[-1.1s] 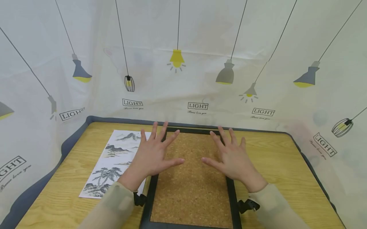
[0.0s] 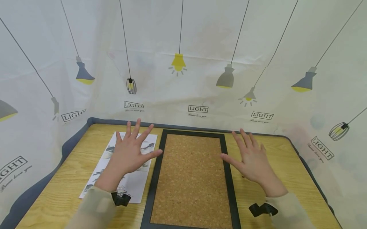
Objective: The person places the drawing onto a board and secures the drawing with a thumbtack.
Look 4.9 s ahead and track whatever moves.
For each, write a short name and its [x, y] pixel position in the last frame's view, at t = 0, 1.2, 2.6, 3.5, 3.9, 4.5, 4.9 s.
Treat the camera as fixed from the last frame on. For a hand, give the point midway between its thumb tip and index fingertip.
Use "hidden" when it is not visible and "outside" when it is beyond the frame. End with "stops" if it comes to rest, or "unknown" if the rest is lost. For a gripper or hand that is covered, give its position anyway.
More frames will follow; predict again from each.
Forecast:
ink landscape drawing on white paper: [123, 164] [123, 164] [123, 164] [122, 162] [122, 161] [122, 150] [125, 145]
small metal thumbtack: [243, 177] [243, 177] [243, 177] [242, 175] [245, 173] [248, 162] [252, 152]
right hand: [226, 142] [243, 146] [238, 171] [239, 171] [242, 169] [245, 159] [249, 150]

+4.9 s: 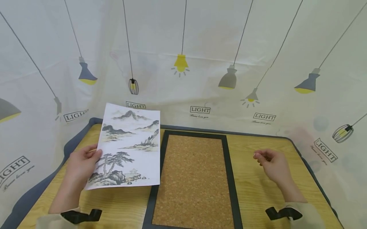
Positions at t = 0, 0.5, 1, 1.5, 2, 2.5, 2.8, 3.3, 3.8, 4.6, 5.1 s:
ink landscape drawing on white paper: [128, 146] [141, 148] [158, 153] [173, 159] [185, 165] [194, 171] stops
small metal thumbtack: [255, 154] [257, 144] [252, 134] [243, 129] [232, 130] [223, 132] [216, 133] [205, 136] [201, 141] stops
left hand: [105, 146] [120, 147] [136, 149] [151, 154] [165, 159] [173, 164] stops
right hand: [252, 151] [254, 140] [249, 132] [240, 128] [230, 129] [222, 130] [215, 132] [206, 134] [201, 138] [198, 140] [199, 141]

